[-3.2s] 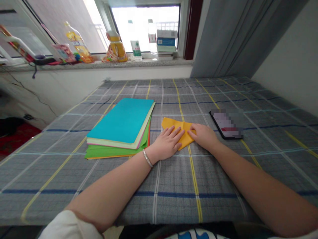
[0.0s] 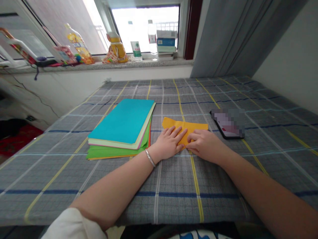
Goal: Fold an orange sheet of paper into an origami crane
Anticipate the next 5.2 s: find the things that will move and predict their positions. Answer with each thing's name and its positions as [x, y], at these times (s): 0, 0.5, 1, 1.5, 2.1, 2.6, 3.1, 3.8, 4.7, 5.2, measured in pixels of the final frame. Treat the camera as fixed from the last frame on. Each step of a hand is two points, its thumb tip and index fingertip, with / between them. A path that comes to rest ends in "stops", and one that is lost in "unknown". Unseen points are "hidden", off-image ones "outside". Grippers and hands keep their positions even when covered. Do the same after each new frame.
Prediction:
orange folded sheet of paper: [184, 131] [185, 132] [184, 132] [185, 132] [185, 132] [186, 132] [184, 132] [183, 127] [181, 124] [180, 123]
left hand: [185, 145]/[186, 131] [185, 145]/[188, 133] [184, 145]/[188, 134] [185, 146]/[188, 133] [185, 146]/[189, 133] [185, 146]/[186, 131] [182, 153]/[185, 135] [182, 143]/[179, 142] [177, 134]/[176, 136] [173, 133]/[173, 133]
right hand: [188, 147]/[190, 150] [193, 144]/[192, 146] [196, 139]/[196, 141] [189, 141]/[191, 127] [202, 135]/[199, 128] [208, 129]/[200, 127] [190, 146]/[186, 146] [184, 142]/[184, 142] [193, 132]/[192, 133] [203, 128]/[201, 128]

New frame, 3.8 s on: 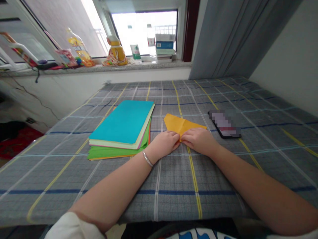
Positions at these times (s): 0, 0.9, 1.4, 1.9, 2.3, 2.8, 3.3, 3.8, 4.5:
left hand: [181, 143]/[178, 142] [176, 134]/[175, 136] [172, 133]/[172, 133] [171, 132]/[172, 133] [171, 132]/[172, 132] [173, 134]/[176, 134] [175, 135]/[174, 136] [171, 132]/[170, 133] [169, 132]/[169, 133]
right hand: [183, 142]/[183, 142] [192, 131]/[191, 133] [201, 128]/[199, 128] [203, 127]/[201, 127] [204, 127]/[203, 128] [191, 131]/[188, 132] [186, 136]/[185, 138] [192, 133]/[190, 136] [194, 133]/[193, 135]

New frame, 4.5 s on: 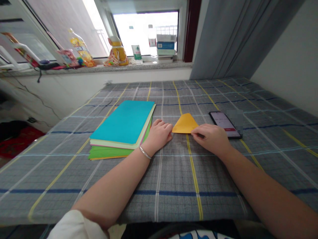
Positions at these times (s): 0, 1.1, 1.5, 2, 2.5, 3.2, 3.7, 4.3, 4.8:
orange folded sheet of paper: [185, 124] [185, 127] [186, 137] [186, 145] [182, 143] [178, 141] [182, 140] stops
left hand: [169, 133]/[170, 134] [169, 130]/[169, 130] [167, 127]/[171, 127] [171, 126]/[171, 123] [168, 134]/[166, 116] [169, 128]/[165, 115] [168, 134]/[175, 127] [184, 154]/[183, 133] [181, 151]/[183, 141]
right hand: [195, 133]/[194, 135] [189, 142]/[193, 144] [196, 130]/[193, 121] [195, 131]/[195, 119] [195, 129]/[194, 121] [191, 131]/[188, 125] [195, 133]/[195, 133] [185, 151]/[180, 138] [187, 150]/[184, 144]

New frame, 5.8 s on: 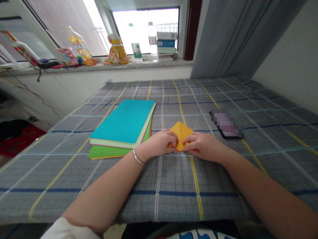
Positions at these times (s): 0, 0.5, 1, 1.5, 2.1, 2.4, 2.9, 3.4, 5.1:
left hand: [178, 152]/[175, 150] [170, 138]/[169, 140] [170, 132]/[167, 133] [169, 131]/[168, 133] [185, 148]/[190, 136] [186, 149]/[190, 135] [183, 139]/[185, 129] [182, 138]/[183, 128] unknown
right hand: [189, 149]/[184, 153] [194, 137]/[194, 137] [193, 131]/[194, 133] [192, 132]/[194, 133] [196, 130]/[196, 131] [200, 134]/[198, 129] [199, 133]/[192, 130] [186, 140]/[184, 143] unknown

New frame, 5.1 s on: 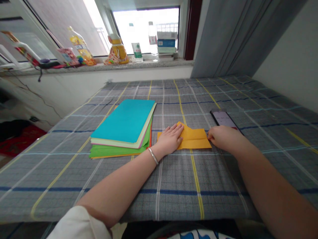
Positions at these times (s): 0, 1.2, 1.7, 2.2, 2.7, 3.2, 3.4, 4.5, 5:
orange folded sheet of paper: hidden [180, 137] [179, 137] [181, 136] [183, 134] [183, 133] [182, 131] [178, 122] [180, 120]

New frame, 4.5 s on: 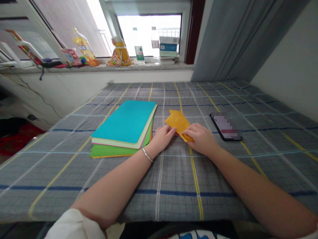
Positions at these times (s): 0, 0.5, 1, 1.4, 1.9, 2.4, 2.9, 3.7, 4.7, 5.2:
orange folded sheet of paper: [179, 124] [180, 122] [180, 133] [181, 138] [182, 138] [184, 141] [185, 142] [182, 139] [181, 139] [180, 136]
left hand: [176, 128]/[177, 132] [173, 129]/[173, 123] [169, 125]/[172, 121] [170, 128]/[173, 126] [172, 129]/[174, 126] [176, 136]/[179, 132] [177, 142]/[181, 137] [181, 156]/[183, 143] [171, 151]/[173, 152] [167, 140]/[166, 142]
right hand: [187, 139]/[182, 136] [184, 140]/[177, 133] [196, 126]/[197, 117] [195, 129]/[194, 124] [195, 131]/[195, 133] [193, 133]/[196, 136] [194, 134]/[195, 134] [191, 151]/[183, 147] [191, 150]/[186, 152] [193, 139]/[193, 141]

